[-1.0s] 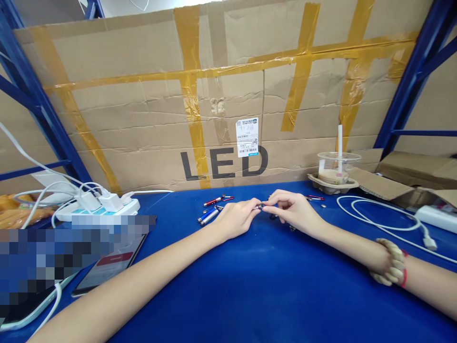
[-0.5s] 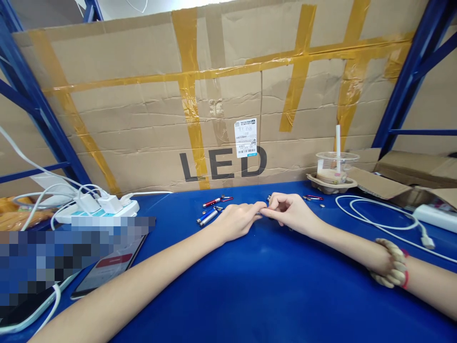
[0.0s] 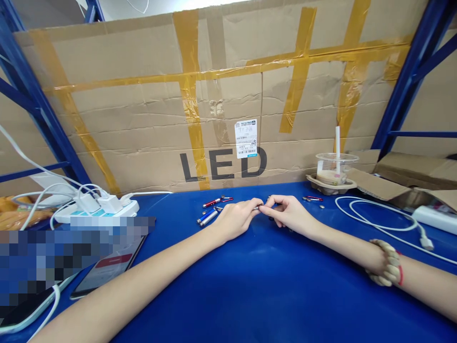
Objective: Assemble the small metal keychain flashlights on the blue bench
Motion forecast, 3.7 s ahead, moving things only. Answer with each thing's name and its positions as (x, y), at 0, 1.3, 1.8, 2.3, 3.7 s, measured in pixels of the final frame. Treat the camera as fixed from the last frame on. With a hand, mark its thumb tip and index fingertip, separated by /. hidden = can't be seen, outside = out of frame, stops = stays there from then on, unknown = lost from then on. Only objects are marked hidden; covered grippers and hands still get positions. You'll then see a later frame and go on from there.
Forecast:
right hand: (258, 210)/(267, 213) (262, 208)/(263, 210) (261, 214)/(266, 214) (259, 218)/(266, 219) (316, 199)/(308, 200)

